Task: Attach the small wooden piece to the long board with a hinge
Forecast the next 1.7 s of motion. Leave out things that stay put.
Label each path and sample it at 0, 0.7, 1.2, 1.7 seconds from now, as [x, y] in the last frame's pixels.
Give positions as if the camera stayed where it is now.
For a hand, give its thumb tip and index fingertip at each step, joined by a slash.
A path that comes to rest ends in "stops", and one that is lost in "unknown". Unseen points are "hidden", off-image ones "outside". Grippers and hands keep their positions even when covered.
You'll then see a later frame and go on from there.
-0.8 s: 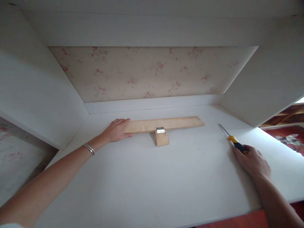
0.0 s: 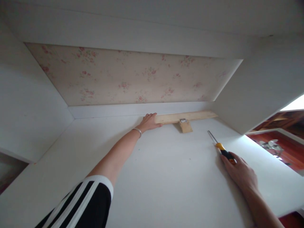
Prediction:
yellow and black screwdriver: [220, 147] [206, 137] [201, 134] [202, 133]
left hand: [162, 126]/[157, 115] [161, 123]/[158, 115] [126, 148]/[129, 153] [89, 178]/[90, 182]
right hand: [222, 155]/[228, 154] [209, 144]/[214, 143] [203, 139]/[207, 137] [210, 139]/[214, 139]

